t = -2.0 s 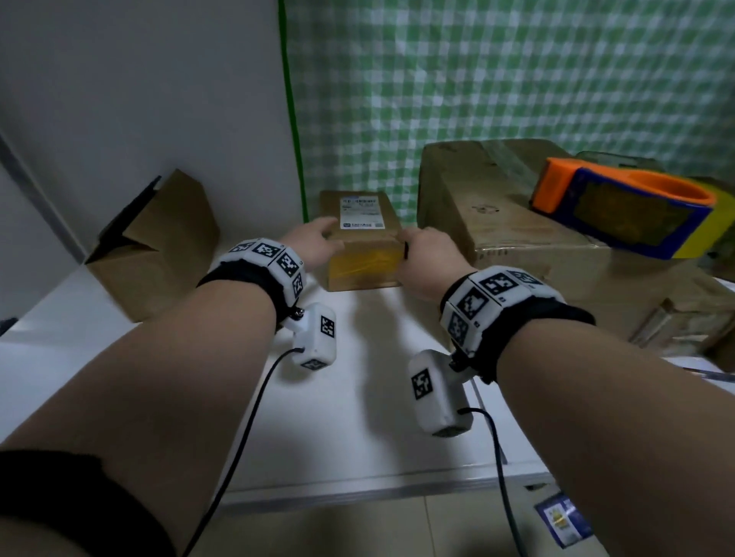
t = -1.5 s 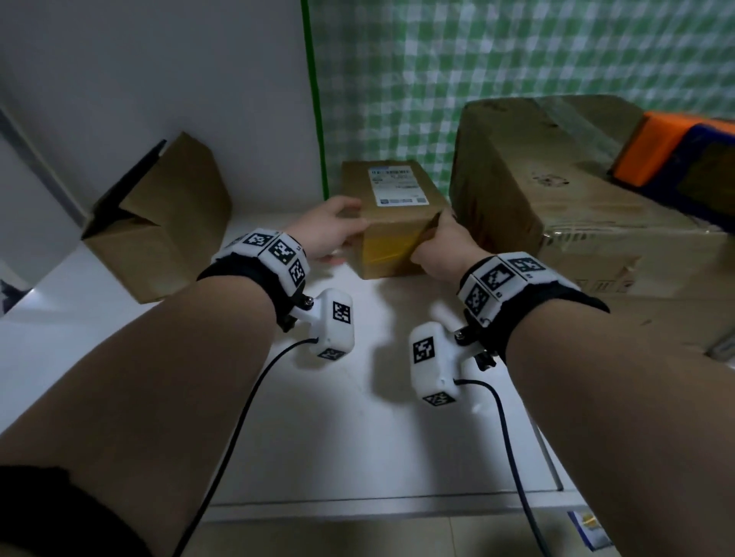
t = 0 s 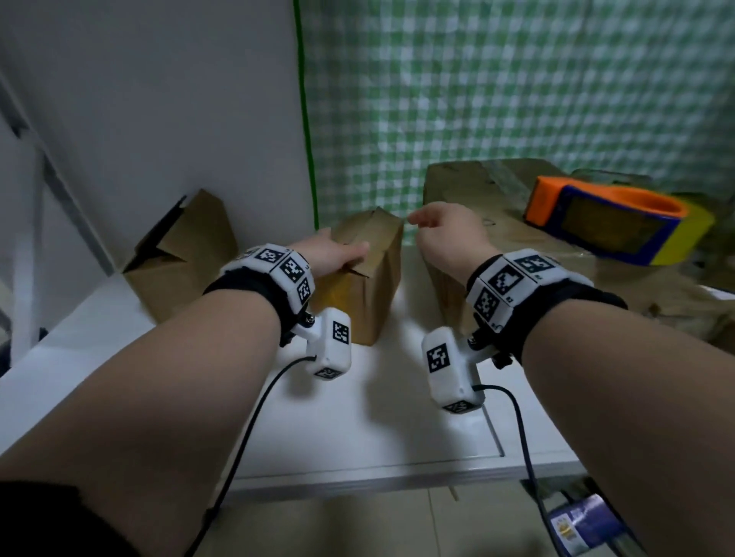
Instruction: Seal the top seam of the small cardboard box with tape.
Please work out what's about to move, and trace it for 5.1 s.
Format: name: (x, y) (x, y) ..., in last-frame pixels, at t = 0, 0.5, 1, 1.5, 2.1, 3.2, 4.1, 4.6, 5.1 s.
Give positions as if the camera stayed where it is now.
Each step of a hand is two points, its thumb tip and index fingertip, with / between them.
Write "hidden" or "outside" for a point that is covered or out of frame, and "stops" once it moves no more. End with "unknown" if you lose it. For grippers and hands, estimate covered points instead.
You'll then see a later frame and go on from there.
small cardboard box with shipping label: (363, 276) (373, 281) (399, 377) (419, 387) (418, 384) (415, 386) (415, 389) (422, 388) (422, 388)
orange and blue tape dispenser: (614, 221) (589, 208) (545, 214) (465, 277) (465, 281) (438, 284) (444, 282) (451, 285) (451, 292)
left hand: (379, 243)/(334, 235) (375, 302)/(345, 298) (322, 389)/(379, 311) (389, 357)/(400, 333) (366, 330)/(375, 314) (355, 324)/(358, 297) (417, 360)/(388, 310) (355, 280)/(367, 303) (325, 310)/(332, 323)
right hand: (428, 230)/(408, 214) (595, 228)/(620, 204) (580, 215)/(613, 242) (500, 243)/(520, 284) (520, 232)/(501, 262) (485, 231)/(466, 267) (483, 230)/(473, 255) (491, 235)/(484, 263) (465, 245)/(462, 268)

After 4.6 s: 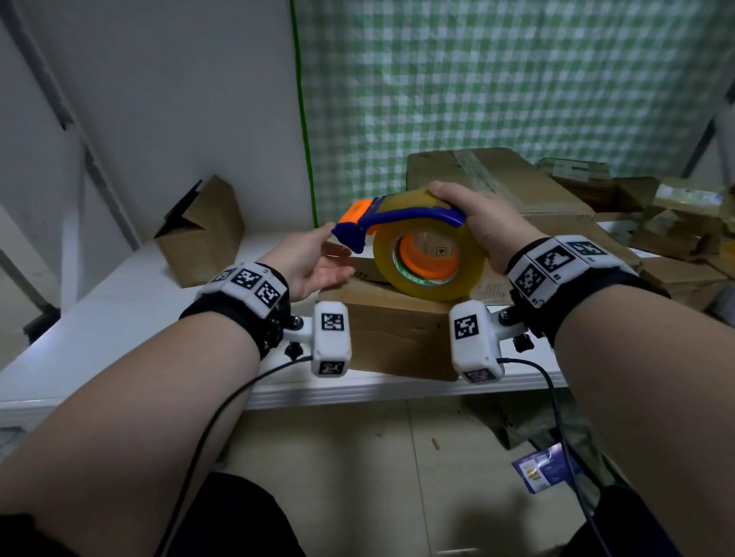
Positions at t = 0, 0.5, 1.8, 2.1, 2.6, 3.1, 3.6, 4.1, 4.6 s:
orange and blue tape dispenser: (418, 245) (417, 249) (376, 265) (373, 269) (373, 269) (374, 269) (374, 270) (375, 271) (388, 257)
left hand: (336, 229)/(346, 249) (314, 253)/(319, 259) (314, 282)/(312, 294) (319, 286)/(321, 298) (327, 288)/(331, 300) (302, 246)/(334, 257) (308, 265)/(346, 284) (352, 303)/(357, 281) (364, 303)/(366, 259)
right hand: (424, 186)/(424, 209) (401, 189)/(409, 213) (363, 213)/(381, 223) (355, 223)/(386, 216) (351, 223)/(381, 224) (350, 226)/(380, 223) (351, 223)/(383, 221) (356, 219)/(385, 218) (382, 191)/(403, 201)

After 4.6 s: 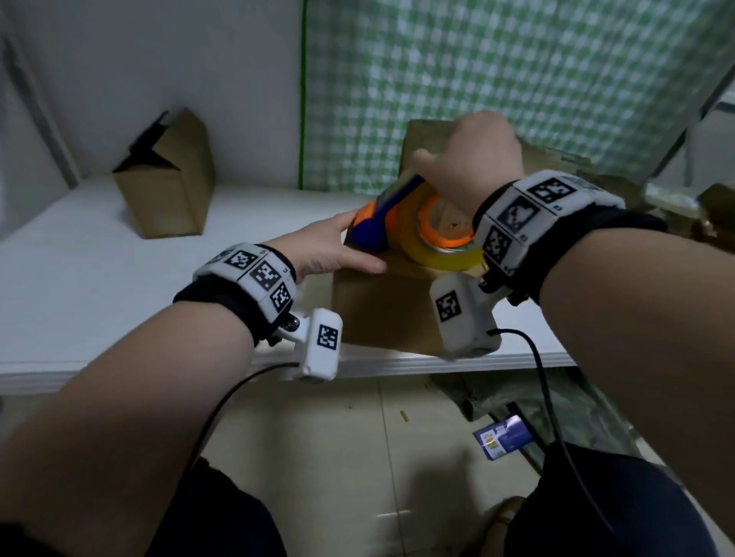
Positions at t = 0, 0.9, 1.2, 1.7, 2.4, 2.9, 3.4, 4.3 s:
orange and blue tape dispenser: (425, 223) (583, 219) (599, 225) (563, 223) (591, 257) (576, 278) (610, 297) (641, 329)
left hand: (390, 272)/(385, 225) (413, 268)/(373, 222) (391, 276)/(378, 224) (380, 287)/(393, 253) (373, 288)/(396, 234) (477, 286)/(441, 244) (480, 295)/(436, 232) (474, 268)/(447, 232)
right hand: (426, 147)/(456, 160) (506, 160)/(519, 196) (516, 165)/(530, 204) (494, 162)/(484, 197) (532, 207)/(534, 232) (535, 223)/(528, 253) (569, 242)/(544, 268) (575, 268)/(581, 304)

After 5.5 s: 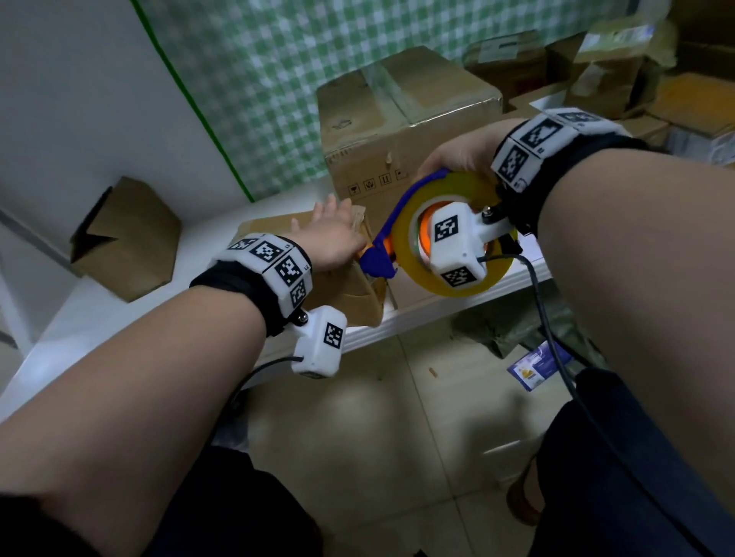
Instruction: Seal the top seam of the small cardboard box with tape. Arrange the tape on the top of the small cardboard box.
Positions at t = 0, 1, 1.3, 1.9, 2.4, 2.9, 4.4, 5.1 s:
small cardboard box with shipping label: (322, 273) (278, 268) (277, 271) (270, 276) (283, 279) (262, 220) (277, 247) (275, 245)
orange and blue tape dispenser: (439, 233) (381, 258) (384, 271) (309, 277) stops
left hand: (361, 242)/(344, 197) (315, 290)/(318, 206) (307, 293)/(312, 205) (273, 260)/(248, 231) (288, 277)/(249, 231) (274, 233)/(221, 186) (270, 180)/(241, 184) (294, 265)/(230, 158)
right hand: (426, 189)/(427, 203) (403, 245)/(426, 231) (424, 282)/(442, 261) (270, 246)/(303, 211) (283, 269)/(299, 270) (273, 198)/(291, 178) (281, 189)/(287, 167) (279, 187)/(290, 155)

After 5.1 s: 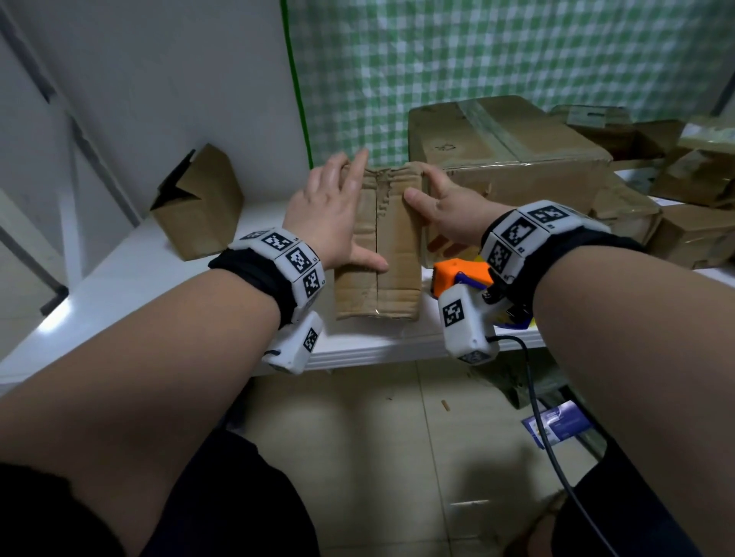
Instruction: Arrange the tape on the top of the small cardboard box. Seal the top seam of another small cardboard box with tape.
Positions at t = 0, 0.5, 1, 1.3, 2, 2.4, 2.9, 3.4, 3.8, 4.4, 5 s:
small cardboard box with shipping label: (379, 241) (353, 223) (352, 222) (358, 160) (475, 111) (481, 92) (463, 81) stops
small plain cardboard box: (199, 203) (199, 203) (199, 203) (199, 203) (199, 203) (199, 203) (199, 203) (199, 203) (199, 187) (229, 208) (340, 265)
left hand: (390, 264)/(358, 152) (341, 190)/(312, 154) (331, 187)/(319, 161) (346, 110)/(314, 48) (471, 97)/(449, 67) (441, 73)/(430, 50) (423, 72)/(409, 56) (371, 105)/(363, 97) (225, 174)/(214, 163) (206, 189)/(220, 182) (248, 221)/(251, 220)
right hand: (401, 189)/(411, 162) (367, 261)/(396, 190) (360, 258)/(379, 162) (352, 178)/(401, 96) (501, 104)/(533, 44) (489, 92)/(498, 53) (455, 95)/(479, 63) (416, 107)/(411, 114) (342, 160)/(340, 168) (330, 197)/(326, 202) (363, 212)/(375, 183)

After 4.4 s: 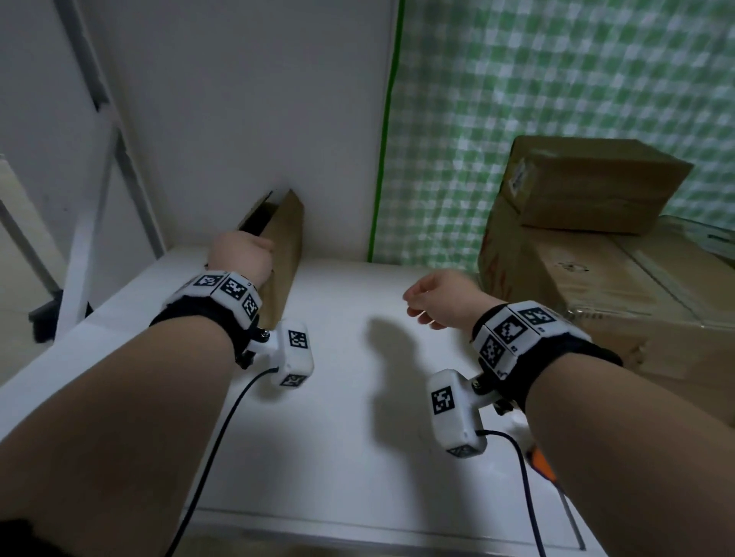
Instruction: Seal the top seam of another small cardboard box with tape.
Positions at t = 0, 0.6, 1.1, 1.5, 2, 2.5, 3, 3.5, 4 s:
small plain cardboard box: (266, 253) (385, 354) (403, 363) (408, 357) (402, 357) (424, 379) (465, 404) (447, 403) (444, 397)
orange and blue tape dispenser: (544, 465) (544, 465) (544, 465) (590, 468) (605, 464) (657, 399) (638, 364) (580, 363) (591, 366)
left hand: (256, 252)/(273, 244) (307, 319)/(308, 313) (433, 362)/(407, 294) (463, 403)/(448, 320) (458, 421)/(454, 326) (480, 468)/(486, 354) (502, 497)/(486, 361) (512, 483)/(481, 361) (483, 401)/(410, 336)
right hand: (412, 296)/(405, 302) (469, 344)/(482, 298) (497, 368)/(497, 332) (572, 450)/(601, 425) (644, 527)/(635, 481) (687, 406)/(687, 418) (712, 330)/(724, 376) (655, 330)/(614, 342) (706, 331)/(617, 345)

